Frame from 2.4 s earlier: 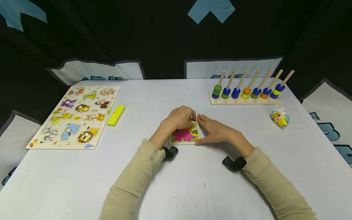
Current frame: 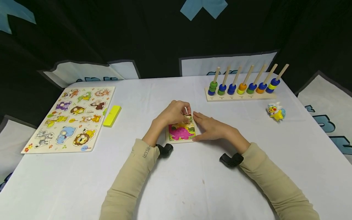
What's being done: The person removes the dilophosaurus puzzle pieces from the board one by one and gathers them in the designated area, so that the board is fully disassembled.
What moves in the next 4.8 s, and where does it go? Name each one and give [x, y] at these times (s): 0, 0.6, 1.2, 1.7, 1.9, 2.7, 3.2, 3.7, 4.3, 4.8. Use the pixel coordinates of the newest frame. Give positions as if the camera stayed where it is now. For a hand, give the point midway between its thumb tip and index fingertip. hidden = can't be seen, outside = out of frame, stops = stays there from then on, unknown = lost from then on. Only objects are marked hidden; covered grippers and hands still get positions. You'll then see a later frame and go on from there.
puzzle piece with green foliage: [188, 118] [187, 110] [178, 107] [163, 112] [161, 116] [161, 122] [163, 123] [163, 124] [164, 124] hidden
left hand: [185, 118] [184, 112] [176, 107] [161, 111] [160, 115] [159, 121] [160, 121] [161, 121] [182, 116] [183, 121]

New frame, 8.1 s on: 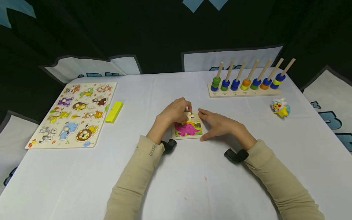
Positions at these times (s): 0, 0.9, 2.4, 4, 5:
cream puzzle piece with pink tab: [189, 116] [189, 115] [187, 112] [147, 115] [148, 120]
left hand: [184, 116] [183, 117] [186, 112] [143, 114] [143, 119]

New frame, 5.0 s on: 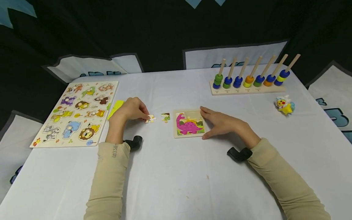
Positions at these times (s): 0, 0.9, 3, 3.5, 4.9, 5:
puzzle piece with pink dinosaur head: [180, 117] [180, 117] [181, 115] [181, 115] [163, 95] [157, 95]
left hand: [145, 117] [147, 116] [176, 116] [178, 115] [160, 96] [155, 94]

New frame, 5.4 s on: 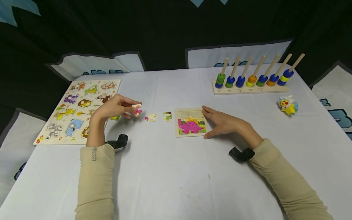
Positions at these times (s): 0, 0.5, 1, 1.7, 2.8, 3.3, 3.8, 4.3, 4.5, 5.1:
puzzle piece with pink dinosaur head: [137, 110] [136, 119] stops
left hand: [136, 107] [134, 117] [132, 118] [132, 117] [136, 112] [165, 106] [192, 116] [195, 124] stops

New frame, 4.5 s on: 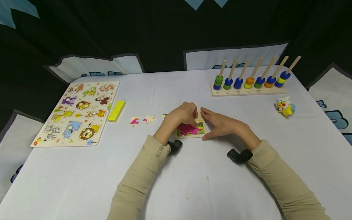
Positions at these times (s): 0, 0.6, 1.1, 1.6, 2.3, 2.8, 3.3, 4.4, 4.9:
green and yellow puzzle piece: [200, 123] [199, 123] [199, 122] [199, 121] [198, 106] [185, 106] [170, 118] [167, 130] [167, 131]
left hand: [192, 124] [192, 124] [192, 125] [192, 124] [192, 105] [180, 106] [163, 118] [162, 129] [162, 130]

